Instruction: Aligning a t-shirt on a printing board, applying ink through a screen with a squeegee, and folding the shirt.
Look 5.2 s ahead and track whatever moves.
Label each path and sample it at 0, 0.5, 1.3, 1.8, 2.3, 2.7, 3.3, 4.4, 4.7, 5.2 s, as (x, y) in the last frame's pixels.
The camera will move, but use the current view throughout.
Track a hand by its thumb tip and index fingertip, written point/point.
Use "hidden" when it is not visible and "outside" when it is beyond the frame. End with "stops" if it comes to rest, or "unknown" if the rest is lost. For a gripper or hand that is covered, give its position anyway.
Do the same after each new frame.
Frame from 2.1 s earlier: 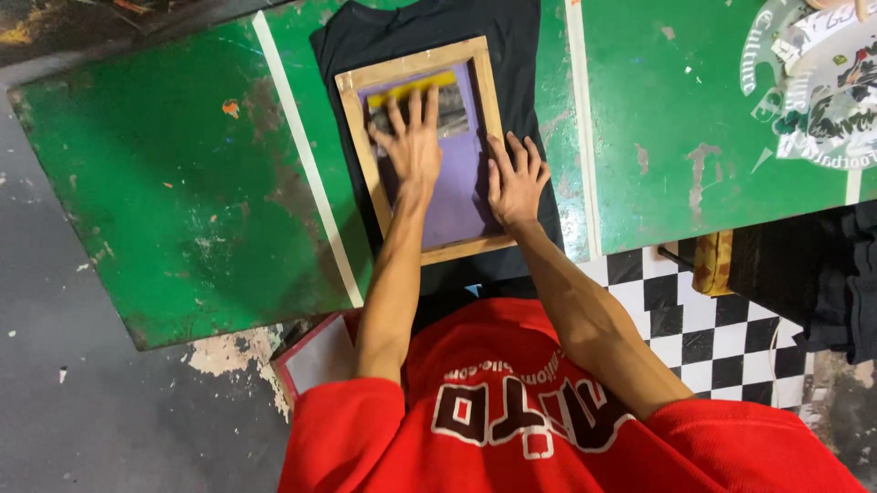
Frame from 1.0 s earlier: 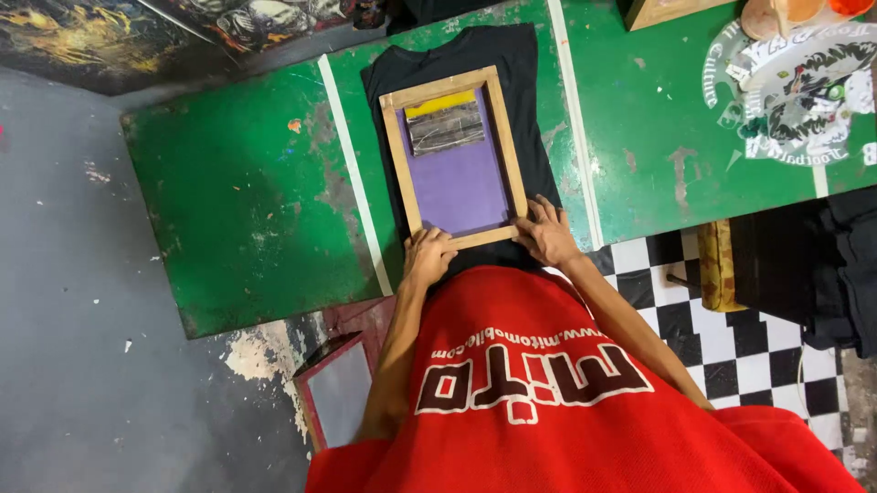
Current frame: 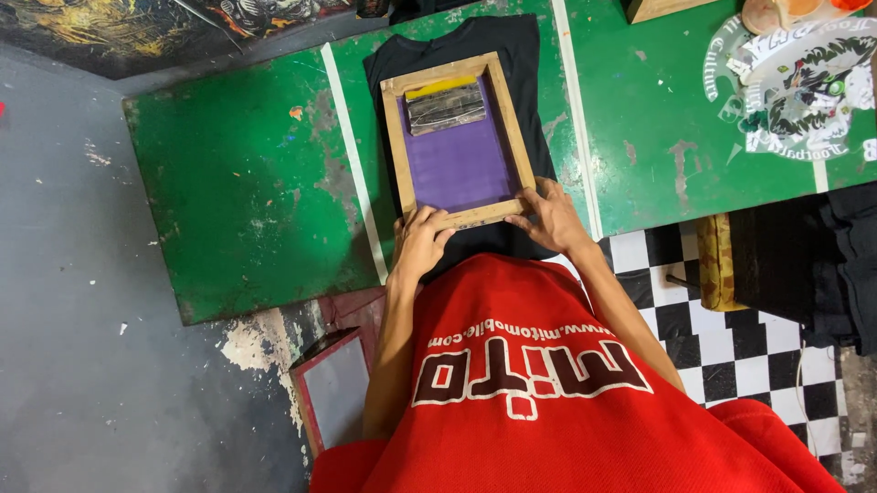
small wooden screen frame with purple mesh: (458, 142) (452, 144) (448, 129) (448, 130) (446, 129) (447, 129) (445, 130) stops
squeegee with yellow blade: (445, 105) (445, 105) (444, 94) (444, 104) (456, 160) (442, 98) (462, 183) (444, 136) (441, 106) (457, 205)
left hand: (452, 232)/(446, 213) (451, 239)/(447, 223) (441, 141)/(455, 94) (451, 137)/(450, 89) (461, 194)/(460, 147) (441, 130)/(447, 86) (464, 213)/(468, 169) (448, 168)/(449, 121) (442, 139)/(448, 95) (459, 231)/(464, 188)
right hand: (508, 220)/(517, 200) (503, 227)/(510, 209) (501, 140)/(504, 124) (502, 138)/(503, 122) (500, 145)/(502, 125) (500, 145)/(501, 125) (500, 146)/(501, 126) (499, 147)/(500, 126) stops

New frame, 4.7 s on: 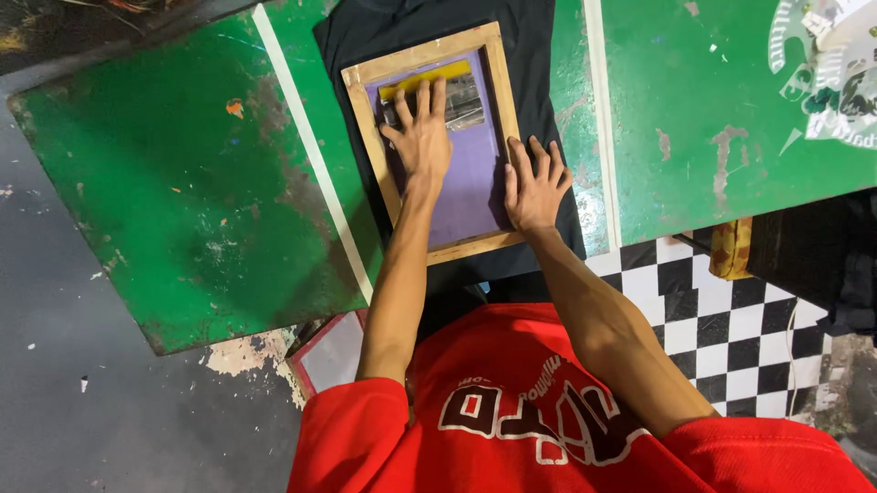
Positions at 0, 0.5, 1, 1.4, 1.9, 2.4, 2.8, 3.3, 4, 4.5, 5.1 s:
small wooden screen frame with purple mesh: (438, 142) (437, 150) (434, 144) (431, 150) (432, 152) (433, 139) (432, 130) (445, 149) (455, 154) (444, 149) (431, 134)
squeegee with yellow blade: (430, 99) (456, 238) (425, 100) (456, 247) (427, 110) (424, 101) stops
left hand: (433, 137)/(439, 81) (458, 263)/(463, 216) (430, 139)/(435, 80) (452, 270)/(463, 226) (426, 146)/(435, 94) (427, 201)/(433, 147) (440, 250)/(434, 232) (435, 285)/(440, 264) (441, 300)/(446, 275) (435, 284)/(440, 261) (416, 224)/(412, 208)
right hand: (507, 166)/(510, 139) (505, 175)/(508, 147) (506, 168)/(511, 142) (503, 172)/(505, 144) (500, 176)/(504, 149) (501, 177)/(505, 147) (503, 250)/(504, 217) (512, 270)/(520, 245) (521, 278)/(533, 251) (511, 268)/(520, 245) (489, 233)/(510, 196)

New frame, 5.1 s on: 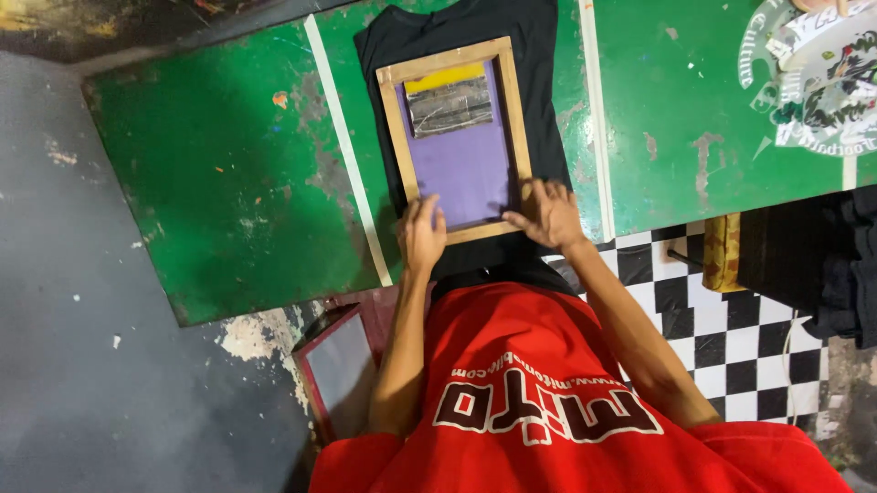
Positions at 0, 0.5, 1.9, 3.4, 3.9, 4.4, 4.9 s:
small wooden screen frame with purple mesh: (455, 141) (460, 148) (713, 122) (657, 68) stops
plain black t-shirt: (455, 27) (455, 27) (455, 27) (455, 27) (432, 61) (544, 130) outside
left hand: (440, 210)/(437, 196) (408, 167)/(392, 163) (671, 127)/(648, 123) (440, 134)/(433, 130) (367, 123)/(353, 123) (441, 81)/(442, 65) (824, 232)/(847, 227)
right hand: (506, 219)/(526, 188) (508, 169)/(528, 143) (804, 139)/(807, 138) (523, 121)/(531, 130) (501, 80)/(525, 79) (656, 116)/(651, 102) (844, 430)/(841, 423)

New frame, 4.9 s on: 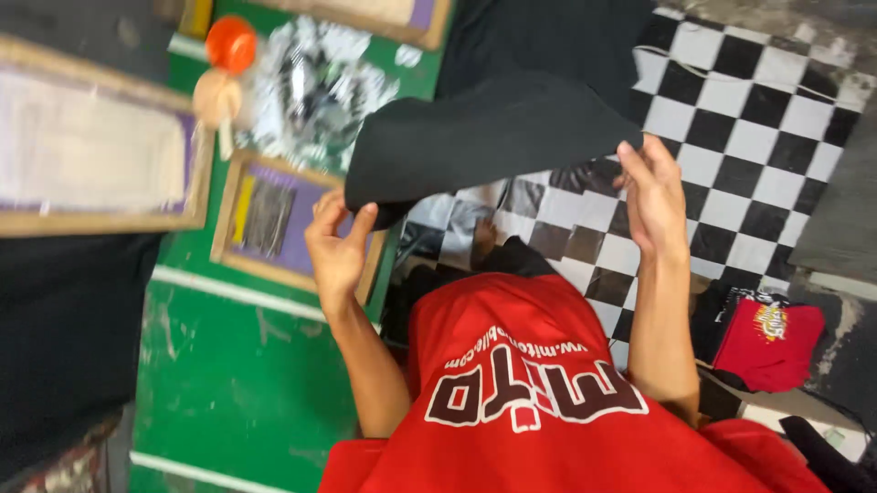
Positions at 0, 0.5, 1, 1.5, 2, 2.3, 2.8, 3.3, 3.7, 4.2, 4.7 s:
plain black t-shirt: (493, 137) (566, 75) (540, 78) hidden hidden hidden hidden hidden hidden hidden hidden
stack of black t-shirts: (548, 44) (548, 44) (548, 44) (540, 107) (543, 64) (526, 95) (456, 217) (435, 359) outside outside outside
left hand: (371, 208)/(364, 199) outside (529, 94)/(524, 89) (516, 79)/(522, 82) (528, 52)/(529, 69) (528, 93)/(544, 95) (500, 215)/(513, 200) outside outside outside outside
right hand: (622, 148)/(619, 142) outside outside (544, 2)/outside outside (557, 105)/(538, 70) (596, 324)/(589, 317) (486, 434)/(498, 429) outside outside outside

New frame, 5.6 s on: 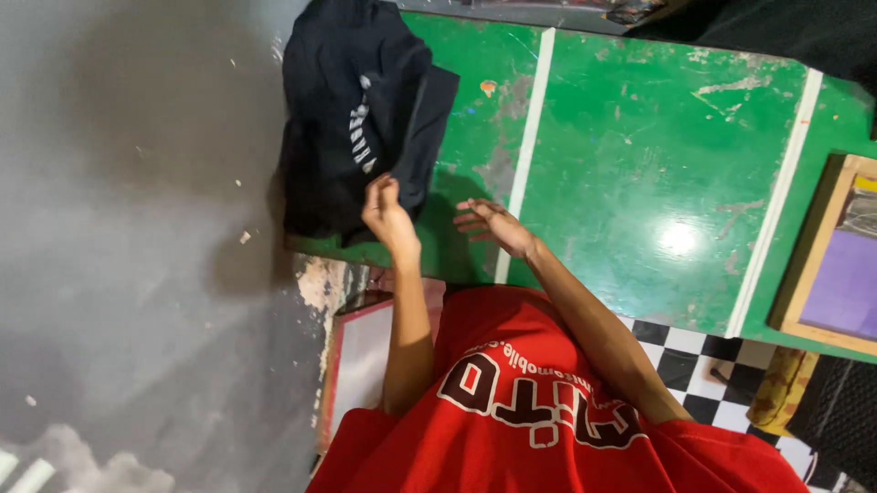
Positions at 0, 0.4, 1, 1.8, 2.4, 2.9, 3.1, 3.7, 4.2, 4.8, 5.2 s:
black t-shirt with white lettering: (370, 123) (552, 207) (644, 248) (663, 245) (672, 277) (673, 270) (674, 248) (668, 267) (684, 279) (656, 244) (673, 249)
left hand: (394, 185)/(394, 179) (596, 302)/(603, 287) (682, 283)/(703, 239) (660, 300)/(688, 255) (660, 235)/(677, 236) (681, 229)/(700, 228) (768, 198)/(788, 192) (725, 227)/(663, 249) (718, 256)/(703, 266) (643, 156)/(625, 189) (638, 127)/(646, 86)
right hand: (469, 200)/(458, 205) (528, 264)/(520, 255) (613, 355)/(605, 335) (663, 285)/(686, 290) (675, 268)/(687, 280) (697, 280)/(702, 287) (663, 313)/(716, 337) (686, 268)/(695, 238) (749, 260)/(736, 255) (685, 284)/(692, 289) (699, 311)/(743, 334)

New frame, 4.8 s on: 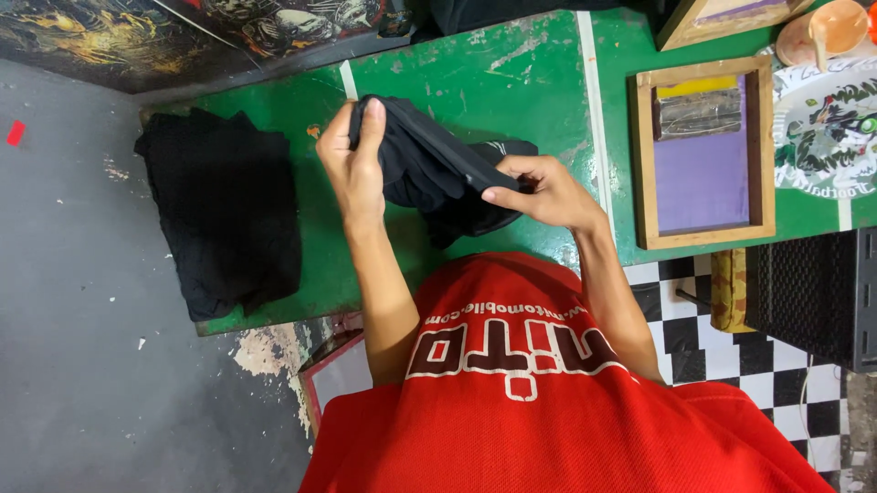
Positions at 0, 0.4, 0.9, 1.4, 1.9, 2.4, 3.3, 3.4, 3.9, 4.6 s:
black t-shirt with white lettering: (452, 171) (455, 167) (483, 149) (509, 137) (487, 166) (486, 166) (482, 160) (481, 160) (485, 167) (484, 175)
left hand: (373, 103)/(379, 133) (357, 84)/(360, 54) (483, 146)/(458, 111) (504, 164)/(478, 130) (438, 146)/(442, 141) (469, 156)/(475, 160) (471, 164)/(470, 159) (456, 167)/(459, 157) (422, 191)/(436, 161) (442, 197)/(445, 188)
right hand: (487, 192)/(494, 194) (495, 206)/(538, 210) (507, 165)/(532, 88) (534, 169)/(572, 94) (554, 145)/(556, 148) (551, 118)/(535, 153) (466, 170)/(486, 152) (477, 161)/(497, 146) (521, 185)/(541, 183) (522, 220)/(527, 217)

